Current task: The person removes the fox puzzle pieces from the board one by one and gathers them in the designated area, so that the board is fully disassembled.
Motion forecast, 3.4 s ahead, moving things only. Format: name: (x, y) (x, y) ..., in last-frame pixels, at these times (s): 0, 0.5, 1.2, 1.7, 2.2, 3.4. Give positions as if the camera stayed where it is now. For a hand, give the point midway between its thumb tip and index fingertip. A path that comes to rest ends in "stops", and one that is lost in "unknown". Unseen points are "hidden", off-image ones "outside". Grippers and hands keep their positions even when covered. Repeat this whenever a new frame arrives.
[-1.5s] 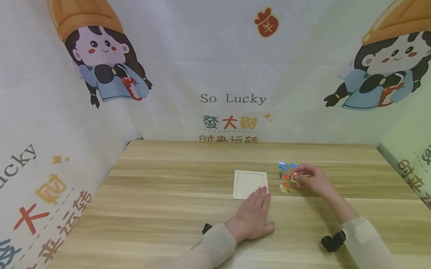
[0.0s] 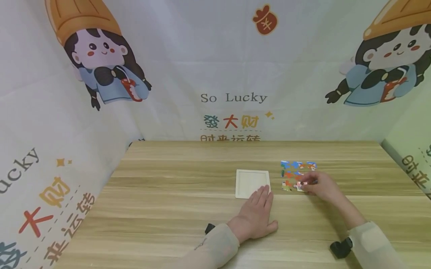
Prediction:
colorful fox puzzle piece: (301, 185) (300, 185) (302, 183) (298, 179) (289, 179) (264, 184)
right hand: (289, 182) (289, 182) (289, 180) (287, 176) (277, 175) (256, 183)

